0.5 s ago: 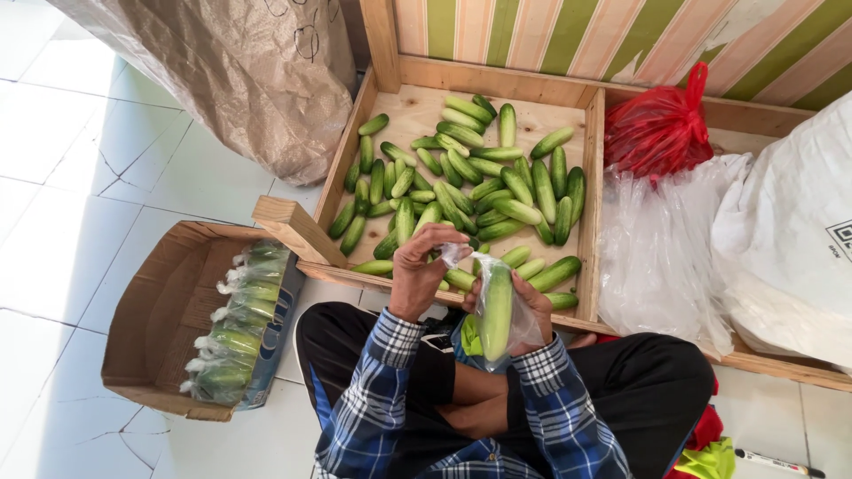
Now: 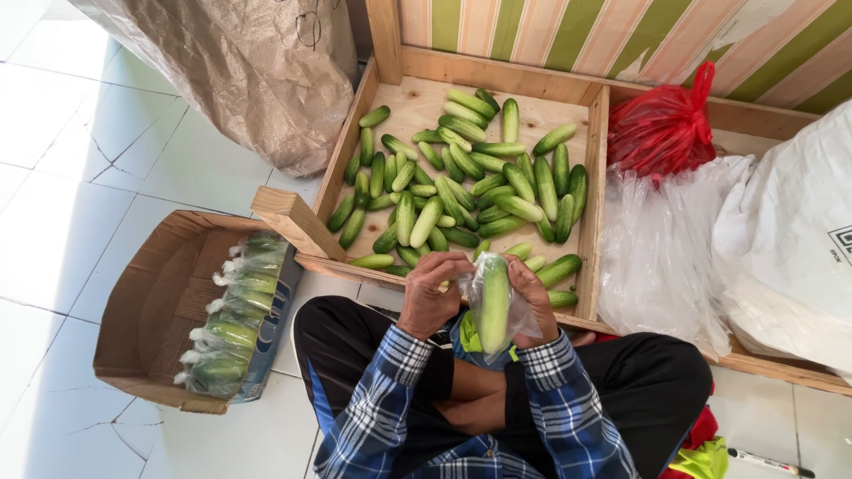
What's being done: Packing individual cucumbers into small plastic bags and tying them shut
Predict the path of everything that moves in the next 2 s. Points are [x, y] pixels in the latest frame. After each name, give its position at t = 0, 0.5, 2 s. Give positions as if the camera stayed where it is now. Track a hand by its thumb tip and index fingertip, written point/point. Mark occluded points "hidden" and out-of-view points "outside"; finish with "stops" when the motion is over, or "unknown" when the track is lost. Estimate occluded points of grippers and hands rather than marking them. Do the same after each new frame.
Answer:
cucumber in a clear plastic bag: [494, 306] [485, 296] [333, 287]
left hand: [463, 272]/[477, 271] [485, 299]/[468, 265] [334, 287]/[317, 281]
right hand: [511, 268]/[494, 259] [496, 261]/[493, 254] [349, 288]/[346, 271]

